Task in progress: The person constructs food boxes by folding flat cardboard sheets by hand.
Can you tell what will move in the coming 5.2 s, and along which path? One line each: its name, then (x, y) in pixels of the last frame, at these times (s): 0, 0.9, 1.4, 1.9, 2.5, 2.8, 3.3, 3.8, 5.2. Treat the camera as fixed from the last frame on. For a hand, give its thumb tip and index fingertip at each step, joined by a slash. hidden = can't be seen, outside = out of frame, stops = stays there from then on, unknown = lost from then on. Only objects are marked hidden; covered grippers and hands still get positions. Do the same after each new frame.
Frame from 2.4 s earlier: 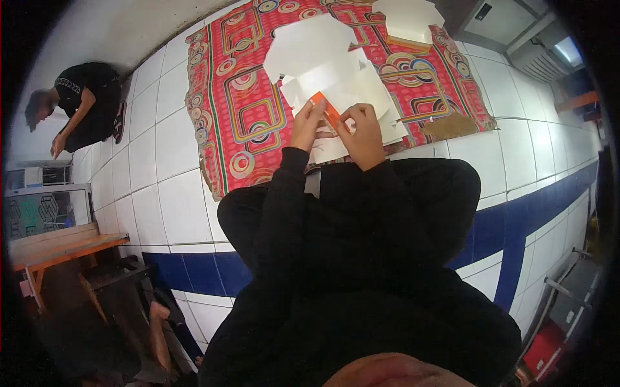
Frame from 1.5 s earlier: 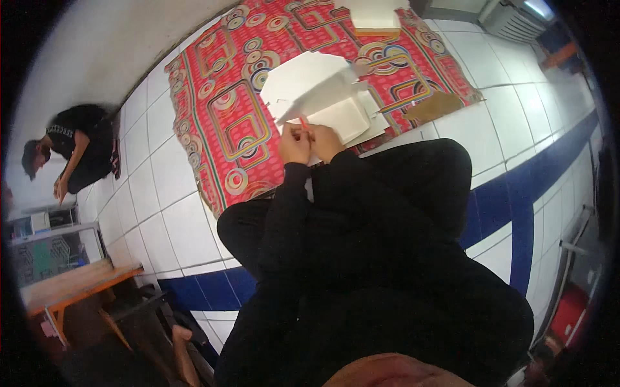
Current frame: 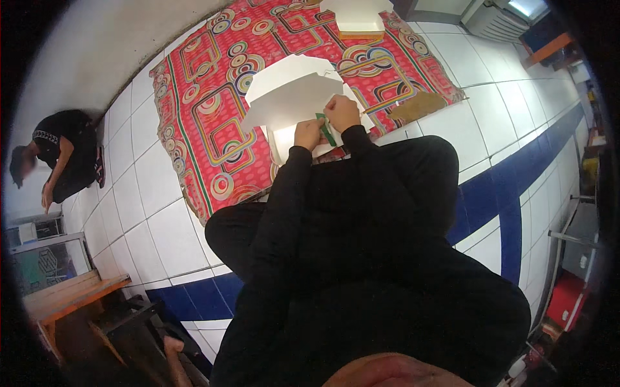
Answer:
white cardboard food box with green and orange sides: (295, 112) (269, 2) (278, 2) stops
white cardboard food box with green and orange sides: hidden (288, 115) (300, 106) (283, 102) (297, 108) (310, 100) (316, 94) (303, 101) (264, 98)
left hand: (321, 115)/(326, 121) (254, 138)/(245, 144) (270, 133)/(260, 138) (258, 139)/(246, 135) (285, 138)/(267, 134) (308, 136)/(283, 123) (319, 103)/(321, 109) (312, 114)/(312, 110) (272, 122)/(270, 132)
right hand: (325, 104)/(329, 104) (300, 50)/(312, 14) (337, 109)/(354, 100) (334, 89)/(334, 86) (325, 104)/(331, 101) (322, 116)/(323, 111) (344, 113)/(355, 99) (317, 123)/(321, 120) (321, 102)/(327, 87)

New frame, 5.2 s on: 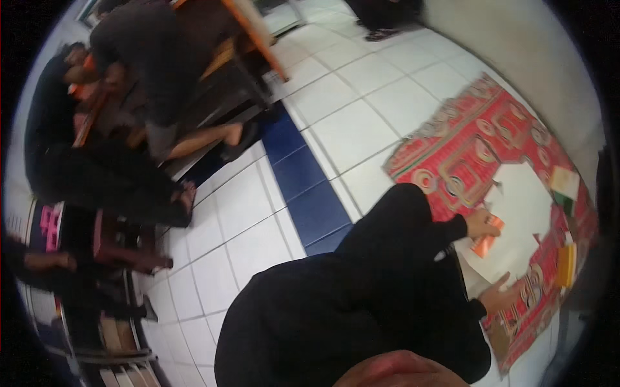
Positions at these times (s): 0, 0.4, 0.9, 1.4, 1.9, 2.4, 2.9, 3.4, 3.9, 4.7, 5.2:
white cardboard food box with green and orange sides: (512, 223) (506, 216) (511, 236) (506, 243) (495, 249) (491, 240) (490, 242) (484, 242) (488, 244) (568, 248) (568, 248)
white cardboard food box with green and orange sides: hidden hidden hidden hidden hidden hidden (531, 241) (531, 241) (531, 241) (494, 246) (504, 248)
left hand: (494, 232)/(485, 231) (492, 229)/(492, 222) (503, 246)/(499, 242) (499, 239)/(493, 233) (489, 227)/(485, 226) (474, 228)/(473, 221) (490, 277)/(485, 269) (492, 268)/(486, 272) (454, 239)/(454, 232) (466, 227)/(462, 222) (477, 224)/(469, 212)
right hand: (506, 269)/(516, 271) (485, 254)/(491, 253) (489, 268)/(491, 273) (480, 262)/(485, 265) (470, 247)/(474, 246) (497, 251)/(503, 252) (503, 270)/(501, 275) (492, 269)/(493, 275) (466, 271)/(472, 278) (494, 285)/(500, 294) (521, 285)/(520, 285)

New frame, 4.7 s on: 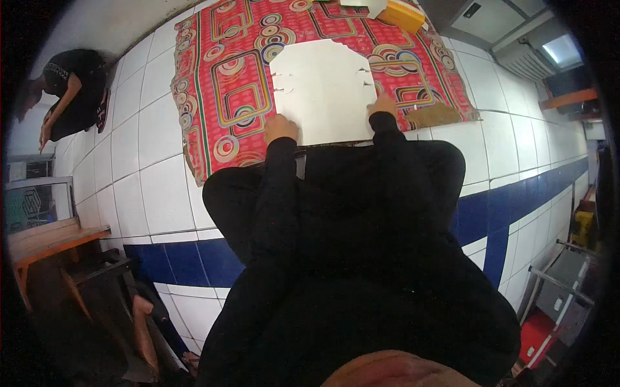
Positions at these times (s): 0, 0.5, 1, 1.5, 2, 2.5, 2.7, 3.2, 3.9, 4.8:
white cardboard food box with green and orange sides: (322, 92) (325, 83) (318, 96) (321, 90) (307, 88) (304, 91) (306, 90) (300, 86) (283, 75) (315, 87)
left hand: (286, 120)/(280, 122) (287, 108)/(273, 111) (303, 114)/(293, 105) (339, 101)/(328, 102) (332, 94)/(334, 96) (329, 98)/(330, 95) (340, 104)/(340, 100) (262, 104)/(259, 107) (284, 92)/(273, 96) (282, 87)/(286, 96)
right hand: (364, 102)/(377, 97) (375, 74)/(376, 74) (341, 98)/(348, 90) (353, 113)/(343, 99) (347, 110)/(350, 107) (347, 108)/(348, 105) (347, 109)/(349, 106) (356, 104)/(356, 103) (315, 130)/(315, 117) (310, 128)/(311, 121)

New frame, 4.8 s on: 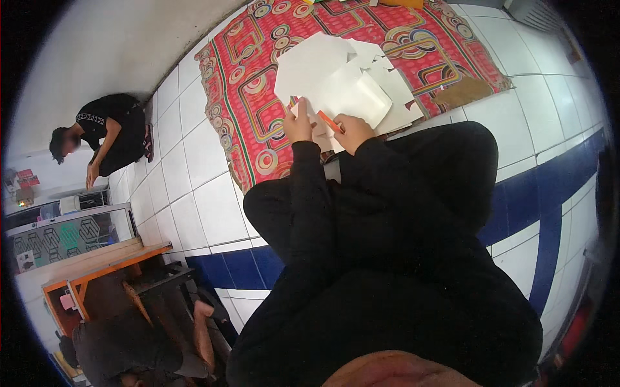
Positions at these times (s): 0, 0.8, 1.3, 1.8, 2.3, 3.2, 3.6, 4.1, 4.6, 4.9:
white cardboard food box with green and orange sides: (331, 89) (349, 95) (350, 94) (331, 96) (328, 103) (325, 106) (325, 107) (331, 13) hidden hidden
white cardboard food box with green and orange sides: hidden hidden hidden hidden (333, 62) (333, 62) (333, 62) (333, 62) (333, 100) (336, 97)
left hand: (299, 97)/(307, 104) (318, 108)/(311, 101) (319, 107)/(318, 108) (318, 105)/(307, 106) (357, 101)/(361, 106) (354, 101)/(358, 106) (315, 146)/(309, 139) (305, 123)/(280, 107) (327, 125)/(315, 126) (321, 115)/(316, 115)
right hand: (335, 131)/(336, 123) (325, 122)/(320, 107) (322, 118)/(319, 96) (363, 74)/(370, 73) (355, 90)/(362, 91) (355, 97)/(360, 97) (364, 137)/(367, 126) (352, 28)/(359, 15) (386, 91)/(400, 82) (384, 94)/(394, 88)

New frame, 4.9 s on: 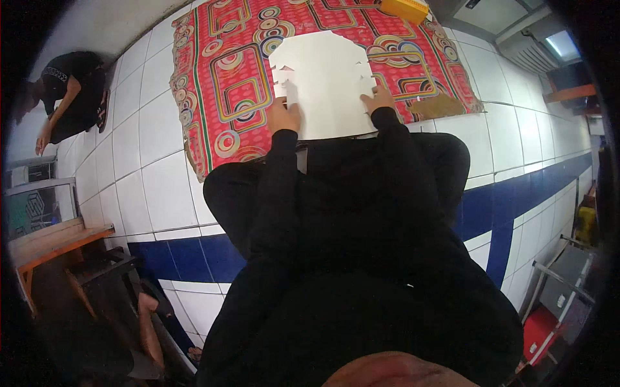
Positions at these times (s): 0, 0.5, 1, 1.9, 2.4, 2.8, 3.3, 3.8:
white cardboard food box with green and orange sides: (323, 85) (319, 83) (312, 80) (329, 77) (304, 70) (288, 66) (319, 64) (328, 77)
left hand: (293, 102)/(288, 101) (334, 97)/(321, 93) (331, 89)/(333, 89) (277, 77)/(266, 68) (290, 85)/(290, 87) (281, 76)/(280, 84) (314, 88)/(303, 86) (289, 85)/(295, 92)
right hand: (359, 93)/(370, 90) (353, 104)/(347, 97) (355, 112)/(363, 106) (360, 100)/(364, 95) (358, 90)/(360, 81) (309, 128)/(312, 113) (320, 107)/(326, 106) (309, 117)/(311, 110)

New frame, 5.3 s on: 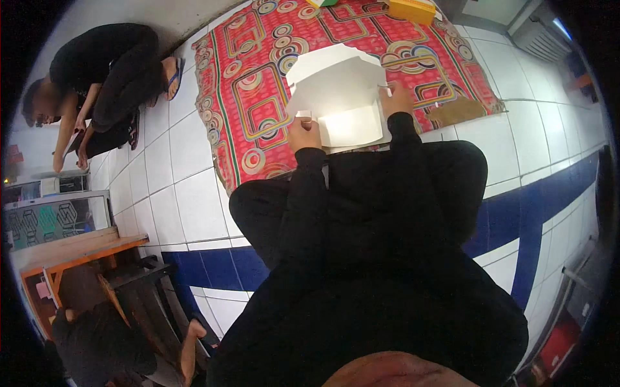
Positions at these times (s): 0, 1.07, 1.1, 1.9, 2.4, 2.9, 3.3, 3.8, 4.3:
white cardboard food box with green and orange sides: (341, 104) (339, 111) (339, 109) (338, 112) (363, 41) outside hidden hidden hidden
white cardboard food box with green and orange sides: hidden (311, 71) (311, 71) (311, 71) (311, 71) (311, 71) (336, 100) (339, 89) (336, 104)
left hand: (309, 122)/(306, 122) (352, 117)/(353, 121) (353, 116)/(355, 120) (313, 144)/(307, 138) (298, 124)/(282, 106) (305, 126)/(294, 125) (309, 126)/(299, 128) (307, 124)/(297, 120) (322, 133)/(316, 118)
right hand: (377, 85)/(383, 86) (359, 109)/(367, 110) (361, 106)/(368, 107) (360, 147)/(361, 134) (372, 79)/(383, 74) (375, 100)/(388, 90) (384, 97)/(394, 96) (383, 88)/(389, 86) (366, 132)/(357, 112)

